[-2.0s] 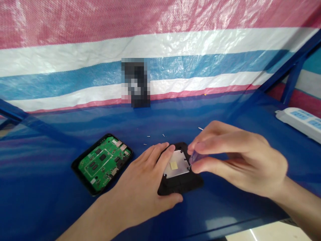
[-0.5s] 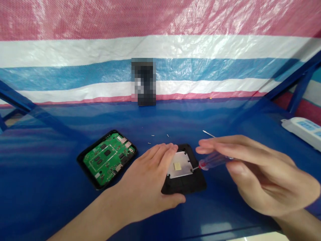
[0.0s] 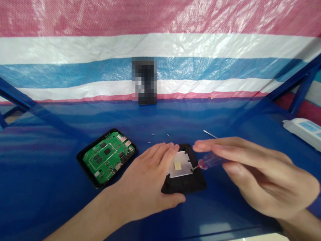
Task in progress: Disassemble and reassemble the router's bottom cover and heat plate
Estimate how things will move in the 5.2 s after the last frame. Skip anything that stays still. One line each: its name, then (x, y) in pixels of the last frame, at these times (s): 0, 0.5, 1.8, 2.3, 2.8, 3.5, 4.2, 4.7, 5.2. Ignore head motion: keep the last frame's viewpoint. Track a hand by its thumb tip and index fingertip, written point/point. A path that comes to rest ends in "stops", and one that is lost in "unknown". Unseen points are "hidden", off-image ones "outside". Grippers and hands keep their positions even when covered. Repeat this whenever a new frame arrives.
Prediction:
clear-handled screwdriver with red collar: (207, 162) (208, 163) (206, 165) (205, 164) (207, 163) (206, 164) (235, 136) (234, 143) (234, 140)
black cover with silver heat plate: (182, 169) (182, 168) (182, 168) (182, 168) (182, 168) (181, 168) (181, 169) (173, 168) (173, 168)
left hand: (181, 197)/(178, 149) (182, 198)/(178, 150) (182, 198)/(178, 150) (182, 197)/(178, 149) (182, 197)/(178, 149) (182, 198)/(178, 149) (173, 190)/(181, 154) (158, 183)/(176, 150) (158, 182)/(177, 152)
right hand: (221, 164)/(208, 153) (221, 163)/(216, 149) (219, 174)/(220, 157) (224, 172)/(220, 159) (229, 166)/(220, 154) (216, 162)/(216, 163) (251, 120)/(255, 112) (247, 125)/(237, 121) (247, 123)/(235, 119)

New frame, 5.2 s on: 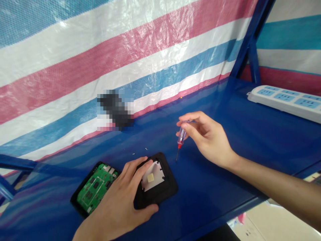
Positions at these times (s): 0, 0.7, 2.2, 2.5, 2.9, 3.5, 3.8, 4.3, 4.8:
clear-handled screwdriver with red collar: (181, 140) (181, 141) (178, 140) (178, 140) (178, 138) (174, 140) (173, 140) (164, 141) (138, 156)
left hand: (145, 198)/(152, 163) (169, 167)/(171, 169) (161, 165)/(165, 168) (160, 165)/(164, 169) (160, 164)/(163, 168) (156, 162)/(158, 168) (154, 164)/(157, 168) (134, 185)/(134, 172) (151, 205)/(141, 178)
right hand: (182, 124)/(180, 121) (185, 121)/(183, 118) (185, 120)/(187, 117) (186, 119)/(187, 117) (187, 118)/(188, 116) (181, 126)/(187, 120) (177, 129)/(186, 120) (164, 128)/(174, 117) (138, 145)/(140, 134)

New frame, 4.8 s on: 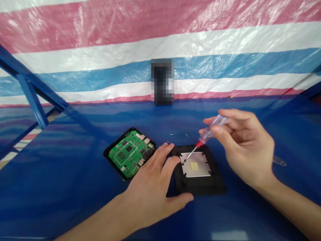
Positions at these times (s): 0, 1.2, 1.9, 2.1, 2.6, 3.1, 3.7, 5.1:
clear-handled screwdriver with red collar: (204, 139) (197, 146) (185, 156) (185, 154) (182, 155) (182, 157) (183, 158) (179, 163)
right hand: (209, 126)/(220, 115) (204, 141)/(213, 127) (185, 160)/(179, 147) (189, 157)/(183, 141) (191, 149)/(178, 143) (191, 152)/(179, 144) (189, 155)/(183, 139) (185, 158)/(179, 152)

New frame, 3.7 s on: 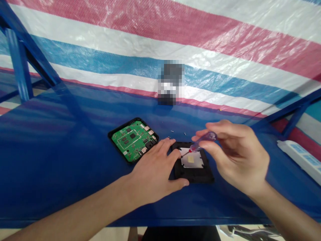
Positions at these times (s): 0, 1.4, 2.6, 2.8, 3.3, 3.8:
right hand: (198, 145)/(202, 129) (195, 147)/(198, 138) (197, 145)/(195, 135) (193, 146)/(196, 140) (193, 146)/(199, 137) (192, 150)/(201, 142)

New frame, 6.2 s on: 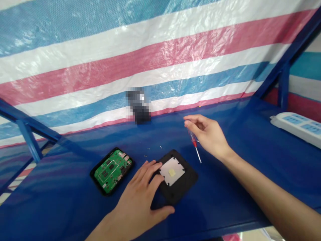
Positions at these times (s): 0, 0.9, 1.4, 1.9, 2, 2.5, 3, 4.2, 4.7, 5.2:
clear-handled screwdriver with red collar: (194, 141) (196, 145) (191, 147) (196, 153) (197, 155) (190, 150) stops
black cover with silver heat plate: (175, 176) (210, 167) stops
green circuit board: (113, 170) (114, 168) (129, 194) (163, 188) (164, 187) (163, 179) stops
black router case shell: (112, 172) (115, 171) (129, 197) (163, 190) (163, 190) (163, 181) stops
left hand: (165, 203)/(165, 183) (116, 182)/(107, 161) (120, 215)/(120, 176) (154, 216)/(151, 166) (154, 216)/(152, 167) (155, 205)/(152, 161) (158, 210)/(152, 161) (160, 214)/(156, 166) (161, 214)/(156, 160) (159, 213)/(155, 160)
right hand: (185, 122)/(183, 120) (182, 127)/(179, 126) (181, 129)/(178, 129) (182, 137)/(182, 135) (181, 135)/(181, 134) (183, 206)/(173, 168) (192, 197)/(176, 176) stops

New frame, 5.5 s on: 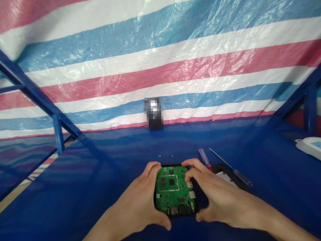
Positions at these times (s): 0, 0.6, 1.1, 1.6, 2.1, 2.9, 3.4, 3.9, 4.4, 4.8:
green circuit board: (175, 190) (176, 190) (175, 188) (174, 187) (174, 181) (171, 155) (172, 159) (173, 160) (176, 164) (173, 174)
left hand: (169, 225)/(167, 173) (170, 221)/(164, 177) (165, 215)/(166, 172) (160, 209)/(162, 166) (159, 202)/(157, 160) (160, 169)/(159, 137) (161, 172)/(163, 141) (162, 174)/(163, 140) (172, 177)/(175, 145) (172, 179)/(172, 145)
right hand: (204, 216)/(188, 186) (204, 215)/(187, 188) (203, 217)/(183, 183) (197, 221)/(176, 166) (180, 158)/(180, 156) (191, 155)/(184, 138) (187, 179)/(182, 135) (187, 179)/(180, 139) (185, 184)/(179, 144) (180, 201)/(180, 140)

